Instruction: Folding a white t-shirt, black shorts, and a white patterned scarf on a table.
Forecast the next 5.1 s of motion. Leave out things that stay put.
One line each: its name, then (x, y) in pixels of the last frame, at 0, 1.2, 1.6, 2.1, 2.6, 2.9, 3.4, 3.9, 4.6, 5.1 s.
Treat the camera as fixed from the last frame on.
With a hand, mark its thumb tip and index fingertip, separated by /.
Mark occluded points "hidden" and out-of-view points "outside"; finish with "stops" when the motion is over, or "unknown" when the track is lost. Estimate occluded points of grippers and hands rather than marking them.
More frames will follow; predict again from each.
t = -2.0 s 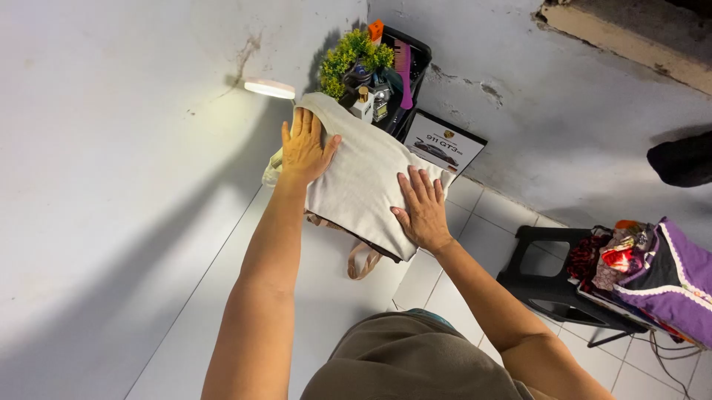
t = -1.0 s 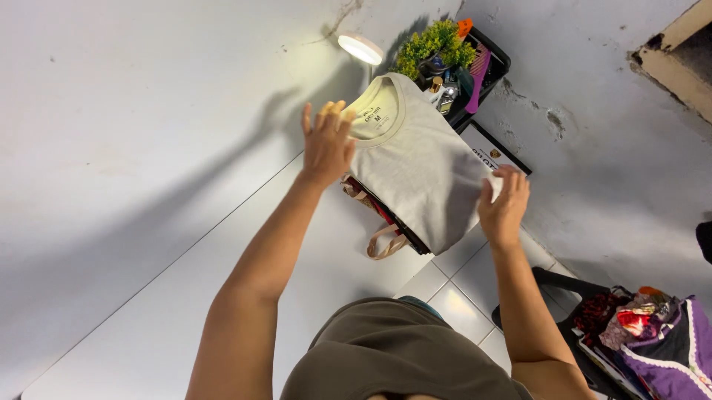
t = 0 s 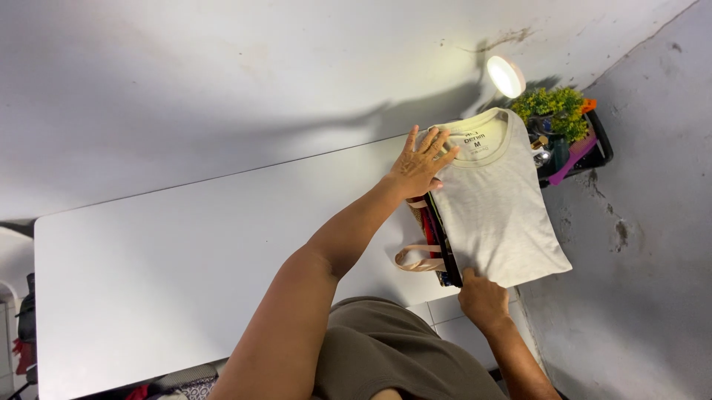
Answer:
left hand: (443, 186)/(460, 149) (182, 312)/(107, 329) (129, 389)/outside outside outside outside outside outside outside outside

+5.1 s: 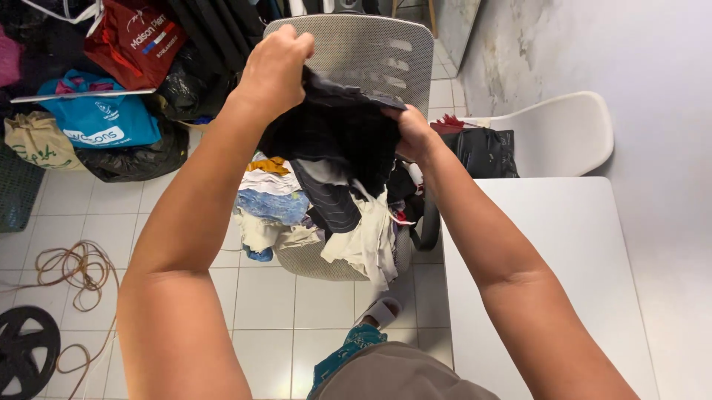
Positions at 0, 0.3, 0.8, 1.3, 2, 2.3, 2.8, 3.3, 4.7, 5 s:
black pinstriped shorts: (334, 133) (371, 127) (451, 133) outside outside outside outside outside outside outside
left hand: (298, 81)/(309, 58) (321, 115)/(320, 108) (393, 105)/(410, 103) (628, 89)/(663, 91) (641, 47)/(650, 67) outside/(692, 30) (609, 93)/(610, 78) outside outside outside
right hand: (377, 108)/(366, 105) (397, 76)/(380, 73) (504, 126)/(490, 66) (602, 187)/(590, 152) outside (684, 343)/(700, 344) outside outside (694, 329)/(680, 322) outside

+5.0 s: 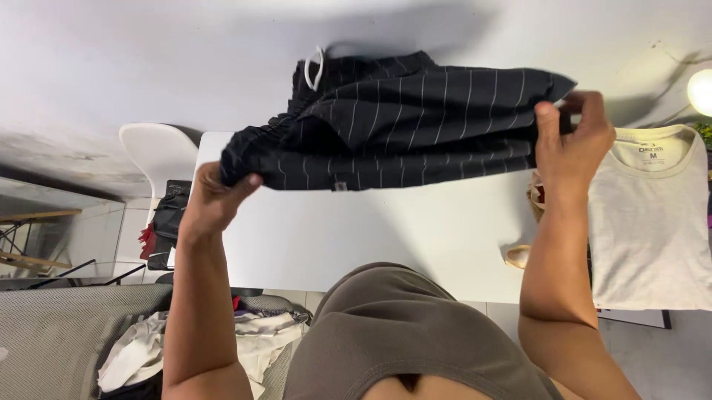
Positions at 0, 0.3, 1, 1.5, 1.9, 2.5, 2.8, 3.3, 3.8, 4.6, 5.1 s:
black pinstriped shorts: (395, 128) (367, 194) (374, 215) (385, 207) (402, 157) (375, 224) (369, 225) (368, 222) (368, 222) (375, 194) (366, 214)
left hand: (254, 179)/(252, 187) (291, 236)/(292, 224) (312, 243)/(311, 237) (332, 190)/(333, 187) (281, 156)/(284, 154) (298, 230)/(289, 238) (305, 225)/(294, 226) (313, 211)/(315, 210) (340, 196)/(323, 167) (299, 196)/(296, 170) (302, 186)/(298, 160)
right hand: (529, 109)/(549, 107) (453, 240)/(459, 229) (459, 230)/(441, 228) (437, 186)/(424, 186) (590, 170)/(540, 128) (419, 207)/(415, 206) (378, 193)/(372, 183) (362, 215)/(368, 194) (377, 222)/(373, 222) (435, 155)/(426, 145) (408, 221)/(400, 222)

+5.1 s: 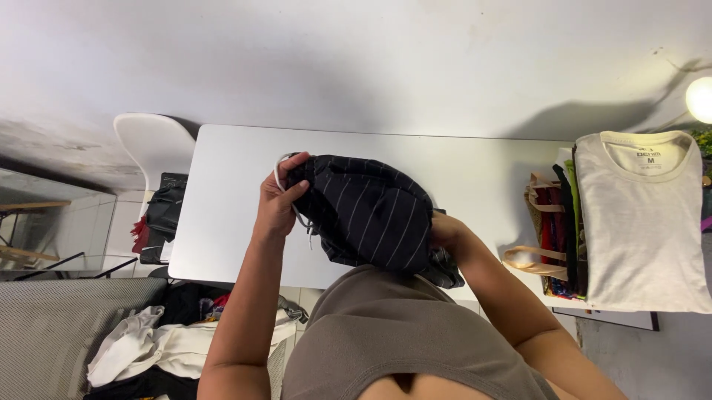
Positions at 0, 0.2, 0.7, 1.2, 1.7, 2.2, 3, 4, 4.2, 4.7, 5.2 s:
black pinstriped shorts: (369, 213) (372, 213) (374, 215) (369, 209) (388, 137) (378, 158) (409, 102) (390, 159) (386, 188) (385, 198) (388, 193)
left hand: (306, 184)/(303, 157) (286, 183)/(286, 159) (318, 186)/(322, 160) (317, 177)/(322, 152) (321, 126)/(328, 86) (375, 112)/(391, 57) (337, 121)/(355, 37) (288, 123)/(269, 96) (300, 174)/(284, 168) (321, 230)/(306, 240) (305, 206)/(299, 207)
right hand: (411, 220)/(402, 221) (443, 208)/(436, 199) (421, 206)/(418, 213) (412, 208)/(417, 178) (451, 147)/(442, 139) (405, 126)/(389, 122) (508, 75)/(456, 71) (553, 75)/(571, 66) (463, 148)/(479, 136) (450, 233)/(452, 230) (467, 199)/(469, 199)

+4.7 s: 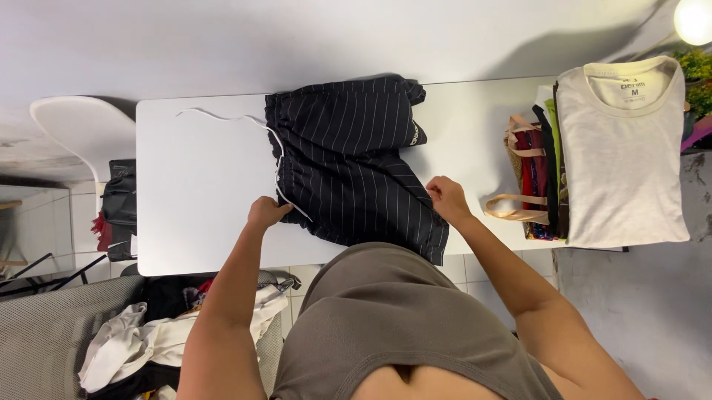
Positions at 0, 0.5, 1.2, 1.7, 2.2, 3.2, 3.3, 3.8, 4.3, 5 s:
black pinstriped shorts: (354, 164) (356, 158) (341, 130) (313, 86) (303, 7) (328, 160) (324, 159) (326, 167) (329, 161) (324, 151)
left hand: (291, 206)/(276, 219) (268, 185)/(262, 187) (241, 123)/(238, 124) (98, 42)/outside (42, 33)/(21, 8) (268, 208)/(264, 200) (293, 197)/(279, 177) (316, 193)/(288, 171) (318, 193)/(291, 170) (313, 188)/(284, 165)
right hand: (425, 193)/(427, 190) (440, 154)/(442, 154) (446, 127)/(448, 132) outside outside (414, 211)/(423, 208) (410, 189)/(421, 186) (398, 172)/(393, 168) (400, 151)/(385, 156) (373, 188)/(374, 164)

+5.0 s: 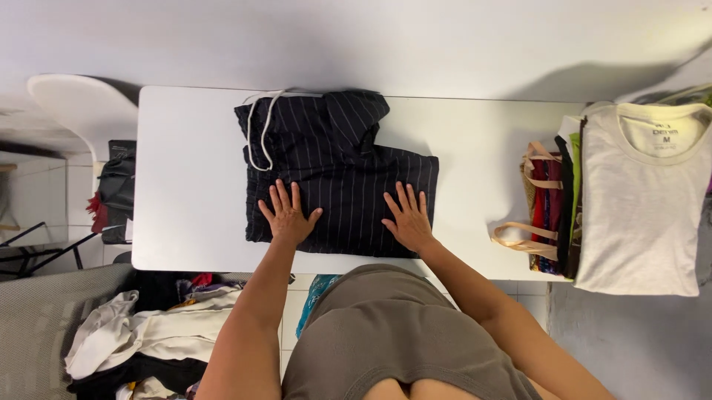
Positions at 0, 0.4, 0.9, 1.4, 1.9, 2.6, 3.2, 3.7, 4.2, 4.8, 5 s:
black pinstriped shorts: (336, 176) (336, 176) (336, 176) (334, 179) (346, 182) (356, 182) (354, 170) (353, 174) (352, 160) (351, 162) (350, 190)
left hand: (320, 211)/(292, 183) (308, 215)/(284, 183) (311, 214)/(288, 185) (313, 215)/(290, 183) (305, 200)/(294, 181) (317, 181)/(303, 151) (283, 136)/(278, 119) (284, 128)/(289, 105) (286, 118)/(276, 107) (238, 134)/(242, 135) (253, 210)/(258, 205)
right hand: (383, 219)/(387, 194) (351, 204)/(358, 181) (270, 162)/(276, 156) (342, 155)/(336, 161) (407, 117)/(410, 120) (423, 146)/(439, 150) (399, 100)/(400, 79) (405, 130)/(391, 111) (421, 90)/(415, 71) (473, 126)/(465, 105) (442, 230)/(433, 222)

